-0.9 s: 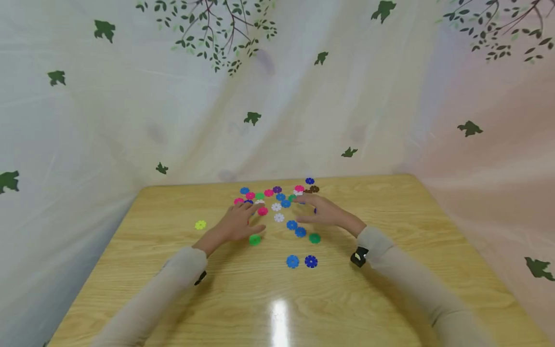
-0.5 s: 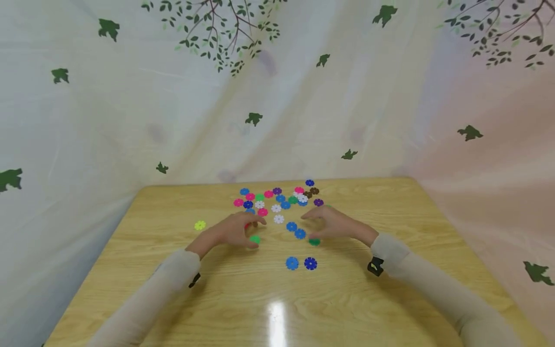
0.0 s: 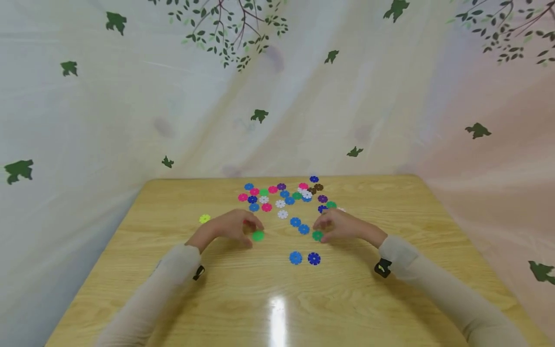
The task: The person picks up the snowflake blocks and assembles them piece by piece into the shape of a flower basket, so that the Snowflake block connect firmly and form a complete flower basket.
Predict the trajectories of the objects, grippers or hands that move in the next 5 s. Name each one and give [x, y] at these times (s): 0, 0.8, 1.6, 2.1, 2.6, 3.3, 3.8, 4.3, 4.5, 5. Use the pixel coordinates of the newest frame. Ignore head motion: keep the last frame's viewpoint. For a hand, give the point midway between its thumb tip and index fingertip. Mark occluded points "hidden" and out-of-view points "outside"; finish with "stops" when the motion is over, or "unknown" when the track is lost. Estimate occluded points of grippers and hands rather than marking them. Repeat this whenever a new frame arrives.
light green snowflake block: [258, 236] [258, 236] [270, 189] [273, 174] [278, 175] [283, 179] [284, 183] [276, 179] stops
dark green snowflake block: [317, 235] [315, 234] [297, 193] [290, 174] [290, 172] [289, 176] [288, 179] [278, 172] [277, 173] [270, 170]
left hand: [259, 238] [259, 237] [270, 189] [273, 172] [278, 172] [283, 177] [284, 180] [275, 176] stops
right hand: [317, 236] [317, 233] [300, 192] [293, 172] [294, 171] [291, 174] [290, 177] [291, 170] [295, 174] [305, 217]

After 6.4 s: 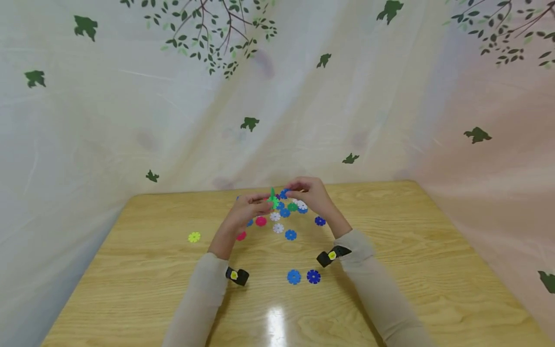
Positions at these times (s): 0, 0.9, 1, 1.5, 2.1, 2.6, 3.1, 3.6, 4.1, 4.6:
dark green snowflake block: [272, 194] [275, 196] [275, 196] [274, 194] [266, 196] [257, 196] [257, 197] [258, 197] [264, 199] [265, 199]
blue snowflake block: [284, 194] [280, 198] [280, 197] [281, 195] [275, 193] [264, 191] [264, 192] [264, 192] [271, 193] [272, 193]
blue snowflake block: [294, 277] [294, 277] [294, 277] [294, 277] [294, 277] [294, 277] [294, 274] [288, 229] [281, 192] [280, 194]
right hand: [286, 191] [282, 195] [282, 195] [281, 192] [283, 193] [291, 261] [293, 278] [286, 227] [283, 192] [282, 192]

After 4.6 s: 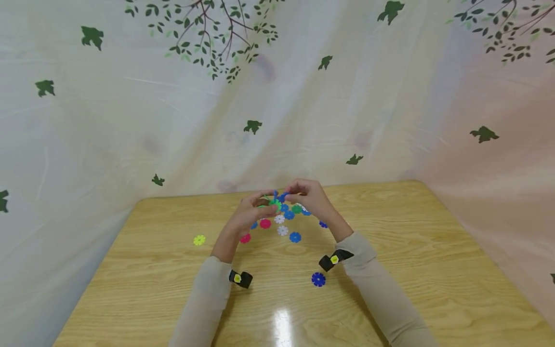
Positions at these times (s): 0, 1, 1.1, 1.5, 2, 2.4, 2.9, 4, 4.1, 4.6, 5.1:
light green snowflake block: [276, 204] [277, 206] [277, 206] [277, 206] [275, 203] [269, 200] stops
dark green snowflake block: [269, 201] [268, 202] [268, 202] [267, 201] [265, 203] [260, 200] [258, 199] hidden hidden [261, 208] [264, 208]
blue snowflake block: [276, 196] [275, 198] [275, 198] [274, 198] [272, 198] [263, 195] [261, 195] [257, 197] [257, 197] hidden hidden
blue snowflake block: [284, 197] [283, 199] [283, 199] [282, 198] [280, 197] [270, 192] stops
dark blue snowflake block: [318, 280] [318, 280] [318, 280] [318, 280] [318, 280] [318, 280] [317, 280] [305, 261] [305, 259] [292, 234] [282, 193]
right hand: [285, 195] [282, 198] [283, 198] [281, 197] [283, 192] [297, 236] [314, 278] [304, 264] [303, 264] [291, 234] [284, 191]

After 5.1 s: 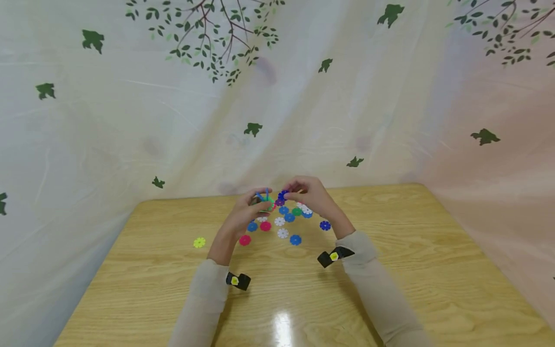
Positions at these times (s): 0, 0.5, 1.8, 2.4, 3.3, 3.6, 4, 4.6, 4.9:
dark blue snowflake block: [283, 196] [279, 198] [280, 196] [264, 192] [264, 195] [265, 194] [271, 195] stops
blue snowflake block: [295, 240] [295, 240] [295, 240] [295, 240] [296, 239] [287, 212] [279, 197] stops
right hand: [284, 194] [280, 194] [280, 193] [293, 229] [296, 235] [286, 208] [280, 194] stops

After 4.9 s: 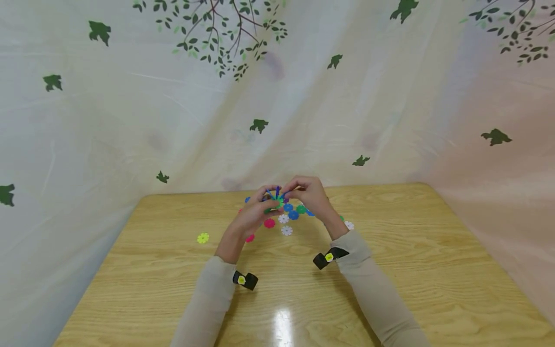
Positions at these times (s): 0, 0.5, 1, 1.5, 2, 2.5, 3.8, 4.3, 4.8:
light green snowflake block: [278, 201] [279, 200] [263, 197] [263, 196] [264, 197] [268, 199] [275, 200] [269, 198] [265, 197]
dark green snowflake block: [272, 210] [274, 209] [261, 206] [263, 205] [264, 206] [267, 207] [272, 210] hidden hidden
dark blue snowflake block: [277, 192] [278, 191] [259, 189] [257, 189] [259, 190] [261, 191] [267, 194] hidden hidden
blue snowflake block: [284, 194] [285, 193] [266, 188] [264, 186] [266, 188] [270, 189] [274, 191] [265, 190] hidden
white snowflake block: [287, 230] [287, 230] [287, 230] [287, 230] [290, 232] [282, 195] [281, 192] [272, 189] [269, 187]
left hand: [281, 194] [282, 193] [264, 190] [263, 189] [270, 191] [272, 191] [278, 192] [270, 191] [266, 190]
right hand: [285, 192] [285, 192] [284, 209] [286, 229] [291, 230] [282, 193] [283, 191] [287, 188] [332, 214]

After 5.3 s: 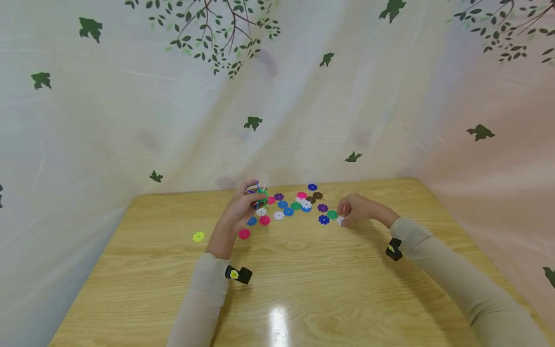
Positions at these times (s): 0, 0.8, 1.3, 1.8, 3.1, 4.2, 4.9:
white snowflake block: [341, 221] [313, 208] [279, 188] [276, 188] [273, 188] [277, 188] [266, 184]
right hand: [341, 220] [313, 208] [279, 186] [274, 187] [272, 186] [276, 187] [310, 205]

